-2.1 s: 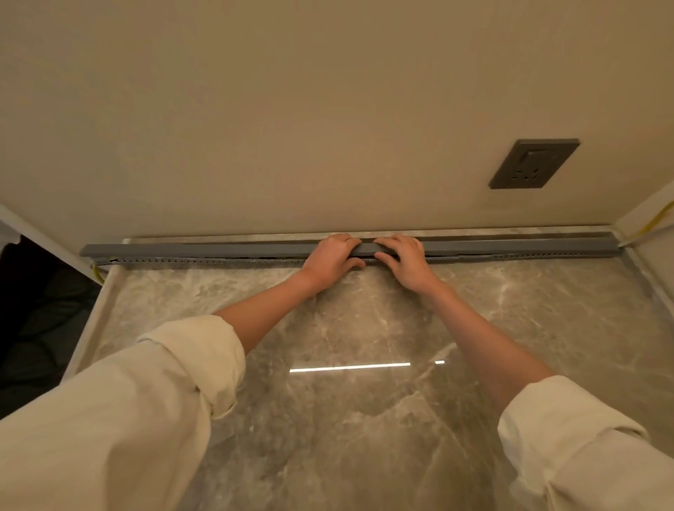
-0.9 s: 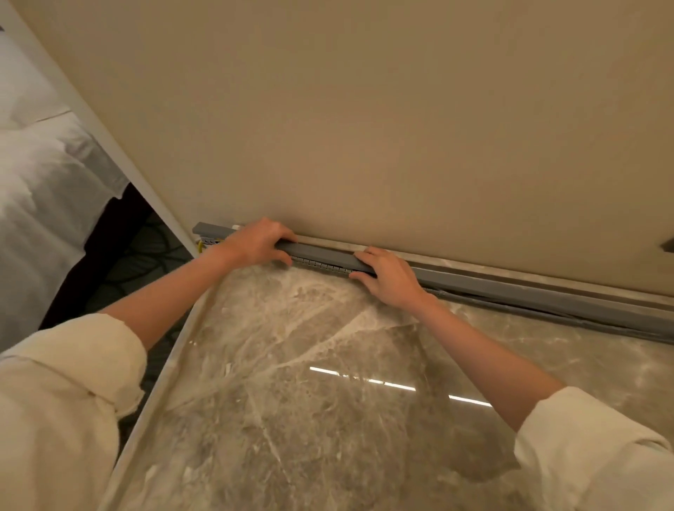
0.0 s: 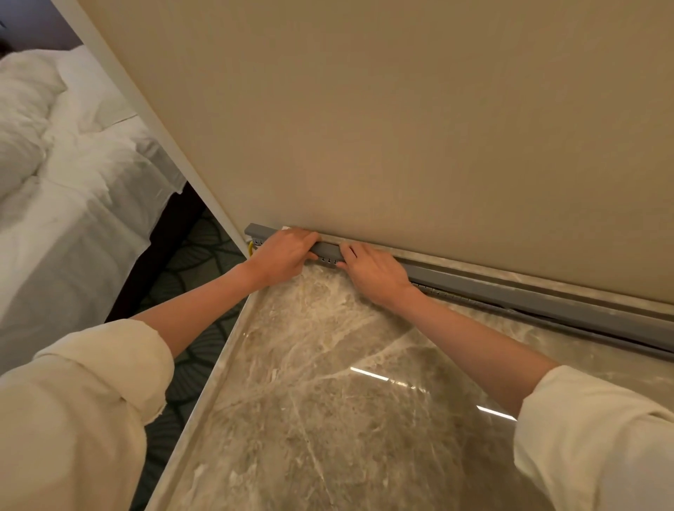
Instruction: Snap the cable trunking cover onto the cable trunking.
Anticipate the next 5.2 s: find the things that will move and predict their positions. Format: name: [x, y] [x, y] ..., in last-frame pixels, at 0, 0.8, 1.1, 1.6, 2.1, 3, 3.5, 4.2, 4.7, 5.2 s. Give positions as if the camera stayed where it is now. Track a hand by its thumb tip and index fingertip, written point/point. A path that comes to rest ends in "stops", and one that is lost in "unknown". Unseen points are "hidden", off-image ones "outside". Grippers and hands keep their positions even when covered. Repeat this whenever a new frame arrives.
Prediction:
grey trunking cover: [463, 284] [459, 283] [456, 285] [456, 299] [451, 299] [456, 303] [484, 310] [554, 327] [558, 329] [581, 324]
grey perforated cable trunking: [460, 299] [456, 297] [457, 299] [454, 313] [449, 312] [455, 315] [484, 323] [548, 339] [553, 340] [582, 316]
left hand: [313, 250]/[315, 244] [292, 268]/[302, 245] [294, 265]/[305, 243] [313, 274]/[316, 258] [314, 242]/[290, 263] [308, 247]/[294, 264] [306, 243]/[294, 261] [499, 324]/[481, 300] [497, 323]/[481, 304] [545, 328]/[516, 315]
right hand: [339, 263]/[346, 246] [343, 263]/[352, 247] [344, 237]/[347, 255] [333, 258]/[332, 269] [330, 255]/[332, 263] [328, 256]/[329, 267] [384, 293]/[406, 286] [557, 344]/[576, 329] [567, 343]/[578, 328] [597, 331]/[599, 314]

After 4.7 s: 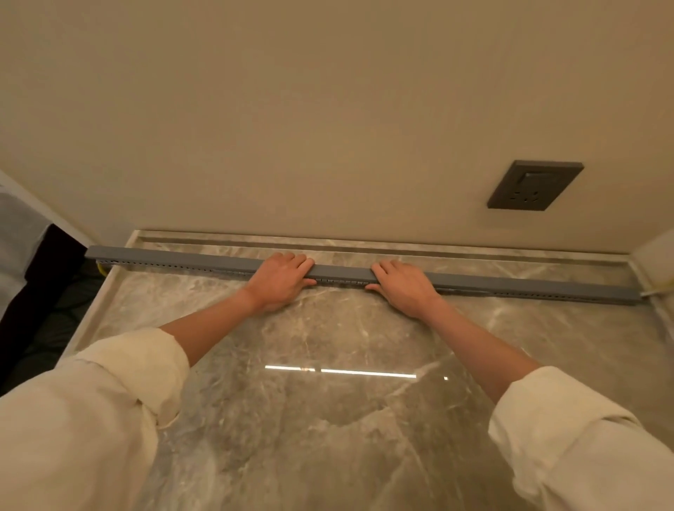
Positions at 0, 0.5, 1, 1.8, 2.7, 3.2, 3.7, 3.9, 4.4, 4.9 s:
grey trunking cover: [360, 275] [368, 267] [370, 259] [382, 250] [375, 249] [372, 250] [377, 279] [379, 281] [351, 277] [375, 275]
grey perforated cable trunking: [358, 284] [368, 261] [370, 249] [382, 241] [375, 240] [372, 240] [378, 270] [380, 272] [353, 267] [377, 264]
left hand: [315, 279]/[306, 268] [341, 274]/[326, 269] [318, 259]/[306, 250] [301, 248]/[309, 226] [298, 252]/[292, 236] [323, 250]/[311, 229] [309, 252]/[297, 230] [312, 273]/[304, 246] [439, 292]/[443, 254] [474, 289]/[467, 275]
right hand: [365, 284]/[377, 272] [377, 269]/[382, 258] [382, 265]/[395, 251] [402, 253]/[408, 237] [439, 260]/[440, 240] [433, 263]/[445, 240] [451, 257]/[460, 242] [450, 275]/[460, 261] [637, 321]/[649, 323] [652, 291]/[638, 302]

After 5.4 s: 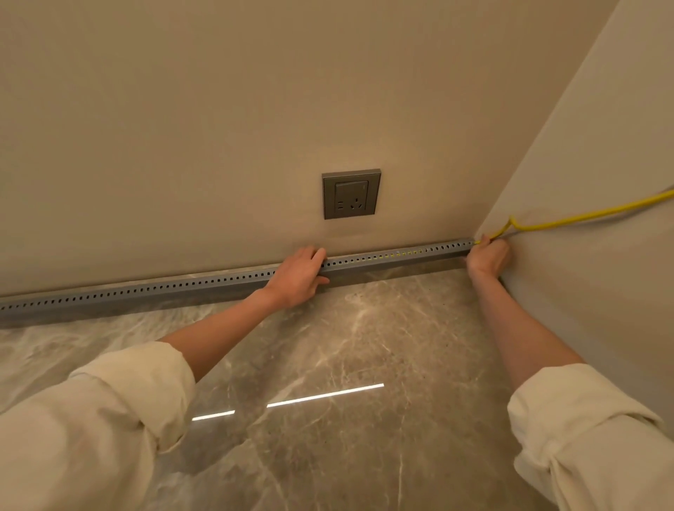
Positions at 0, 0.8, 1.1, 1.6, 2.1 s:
grey trunking cover: [240, 290] [228, 286] [225, 284] [218, 283] [228, 275]
grey perforated cable trunking: [240, 277] [228, 274] [225, 274] [217, 271] [227, 264]
left hand: [327, 277]/[318, 266] [284, 278]/[278, 262] [286, 279]/[274, 263] [251, 277]/[242, 265] [251, 273]/[229, 265]
right hand: [485, 236]/[484, 247] [473, 228]/[477, 238] [425, 238]/[422, 253] [430, 241]/[434, 243] [429, 235]/[430, 247]

